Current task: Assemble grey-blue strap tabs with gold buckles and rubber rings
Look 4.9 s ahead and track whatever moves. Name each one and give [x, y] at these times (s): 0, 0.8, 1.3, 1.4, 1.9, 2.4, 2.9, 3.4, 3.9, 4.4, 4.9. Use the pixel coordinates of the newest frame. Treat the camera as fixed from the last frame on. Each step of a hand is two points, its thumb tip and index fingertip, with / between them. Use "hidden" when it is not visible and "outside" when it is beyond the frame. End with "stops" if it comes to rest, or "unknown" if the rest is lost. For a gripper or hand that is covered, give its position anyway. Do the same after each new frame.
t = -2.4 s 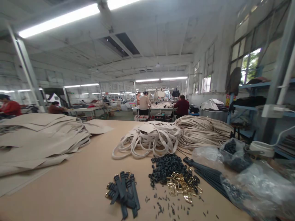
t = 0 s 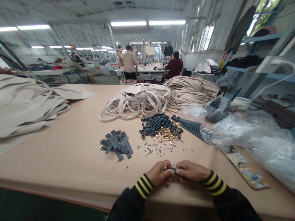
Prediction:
grey-blue strap tab with gold buckle: [172, 169] [126, 134] [119, 136] stops
grey-blue strap tab: hidden hidden [186, 129] [184, 130] [168, 160] [170, 161] [184, 154] [180, 152] [182, 157] [176, 168] [178, 168]
left hand: [175, 171]/[172, 172] [117, 127]/[116, 130] [141, 140]/[142, 137] [154, 147]/[155, 144] [161, 151]/[162, 157] [162, 152]/[162, 154] [166, 155]/[165, 158] [164, 153]/[163, 159] [173, 167]/[171, 173] [165, 154]/[165, 160] [164, 154]/[163, 158]
right hand: [175, 171]/[180, 180] [192, 132]/[191, 132] [193, 132]/[193, 133] [192, 132]/[192, 133] [175, 164]/[176, 165] [177, 163]/[175, 164] [183, 155]/[180, 156] [183, 151]/[181, 159] [186, 147]/[184, 148] [172, 164]/[169, 169] [176, 164]/[171, 167]

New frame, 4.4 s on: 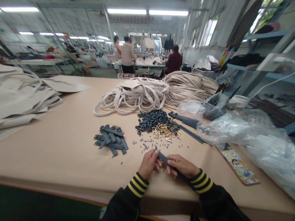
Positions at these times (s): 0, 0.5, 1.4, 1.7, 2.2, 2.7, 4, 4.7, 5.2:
grey-blue strap tab: [171, 165] [172, 165] [168, 159] [168, 161] [168, 161] [175, 169] [168, 162] [181, 178] [175, 157]
left hand: [160, 150]/[160, 156] [159, 150]/[158, 155] [161, 150]/[160, 153] [162, 150]/[162, 158] [161, 150]/[162, 158] [164, 152]/[163, 158] [165, 160]/[166, 160] [166, 158]/[166, 160] [147, 145]/[150, 143]
right hand: [166, 161]/[164, 166] [170, 160]/[165, 163] [169, 160]/[167, 159] [169, 157]/[169, 167] [168, 162]/[166, 164] [171, 166]/[166, 167] [166, 160]/[166, 162] [169, 160]/[167, 160] [170, 151]/[170, 153]

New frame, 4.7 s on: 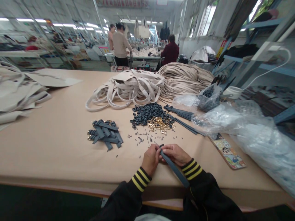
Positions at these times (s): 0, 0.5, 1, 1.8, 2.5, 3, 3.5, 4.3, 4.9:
grey-blue strap tab: [174, 167] [169, 148] [170, 146] [162, 147] [161, 145] [174, 138] [173, 140] [165, 147] [164, 154]
gold buckle: hidden hidden hidden hidden hidden hidden [165, 141] [160, 145] [156, 147]
left hand: [160, 150]/[160, 151] [141, 138]/[144, 136] [144, 122]/[146, 123] [159, 148]/[157, 149] [160, 140]/[160, 145] [165, 132]/[166, 134] [166, 138]/[165, 140] [163, 145]/[162, 147] [158, 145]/[156, 146]
right hand: [163, 151]/[161, 151] [164, 143]/[164, 144] [165, 138]/[163, 143] [161, 148]/[165, 154] [162, 146]/[163, 150] [174, 135]/[173, 140] [168, 141]/[166, 141] [165, 145]/[164, 148] [166, 156]/[164, 156]

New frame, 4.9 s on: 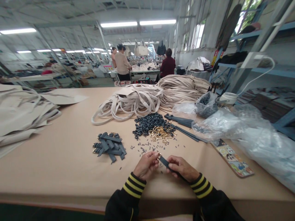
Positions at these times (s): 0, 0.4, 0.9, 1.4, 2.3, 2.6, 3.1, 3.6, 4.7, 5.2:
grey-blue strap tab: [167, 164] [165, 164] [162, 162] [160, 162] [161, 163] [161, 162] [160, 163] [162, 172] [162, 162] [170, 155]
gold buckle: [159, 157] [163, 162] [164, 163] [164, 165] [167, 165] [166, 166] [165, 165] [164, 169] hidden hidden
left hand: [160, 154]/[159, 156] [164, 161]/[164, 161] [166, 163]/[165, 163] [161, 158]/[162, 163] [165, 164]/[164, 166] [164, 163]/[163, 166] [163, 165]/[163, 164] [166, 169]/[165, 171] [163, 159]/[161, 162] [161, 156]/[160, 160]
right hand: [168, 165]/[167, 166] [167, 166]/[166, 168] [167, 165]/[166, 166] [166, 166]/[162, 167] [167, 165]/[169, 163] [167, 167]/[169, 168] [165, 163]/[169, 166] [163, 171]/[170, 172] [163, 160]/[167, 165] [171, 136]/[171, 137]

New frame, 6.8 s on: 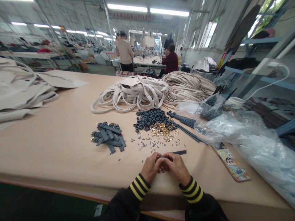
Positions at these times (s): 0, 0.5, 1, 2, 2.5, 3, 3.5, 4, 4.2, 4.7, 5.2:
grey-blue strap tab: [174, 154] [172, 160] [168, 164] [169, 166] [166, 167] [163, 165] [156, 162] [155, 162] [152, 158] [106, 131] [110, 129]
grey-blue strap tab: [189, 134] [189, 134] [189, 134] [189, 134] [189, 134] [189, 134] [189, 134] [189, 134] [189, 134] [180, 127] [156, 153]
grey-blue rubber ring: hidden [174, 160] [169, 164] [169, 166] [166, 166] [163, 165] [155, 162] hidden hidden hidden hidden
left hand: [163, 157]/[163, 159] [164, 158]/[162, 161] [164, 161]/[163, 164] [165, 165]/[167, 166] [163, 165]/[165, 164] [160, 164]/[162, 162] [153, 159]/[154, 160] [151, 162]/[153, 161] [139, 147]/[141, 150] [98, 124]/[99, 124] [150, 143]/[150, 148]
right hand: [163, 159]/[160, 160] [180, 163]/[180, 163] [170, 166]/[175, 175] [169, 165]/[172, 175] [166, 166]/[169, 176] [162, 165]/[165, 175] [155, 165]/[159, 170] [150, 168]/[152, 175] [153, 150]/[154, 152] [186, 129]/[186, 130] [160, 150]/[161, 156]

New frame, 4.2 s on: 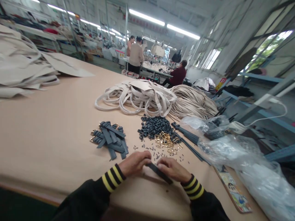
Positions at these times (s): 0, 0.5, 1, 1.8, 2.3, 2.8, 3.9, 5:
grey-blue strap tab: [159, 173] [108, 132] [114, 131] stops
grey-blue strap tab: [192, 150] [184, 141] [163, 167] [164, 169] [167, 169] [165, 167] [166, 169] [167, 162]
left hand: [148, 158]/[148, 161] [102, 122]/[102, 123] [157, 154]/[156, 160] [164, 162]/[160, 167] [166, 167]/[165, 170] [154, 157]/[153, 154] [161, 161]/[157, 160] [157, 142]/[155, 144]
right hand: [161, 163]/[160, 166] [191, 144]/[189, 145] [168, 164]/[167, 172] [167, 171]/[166, 173] [167, 170]/[165, 172] [169, 171]/[167, 172] [164, 171]/[164, 171] [168, 163]/[168, 167]

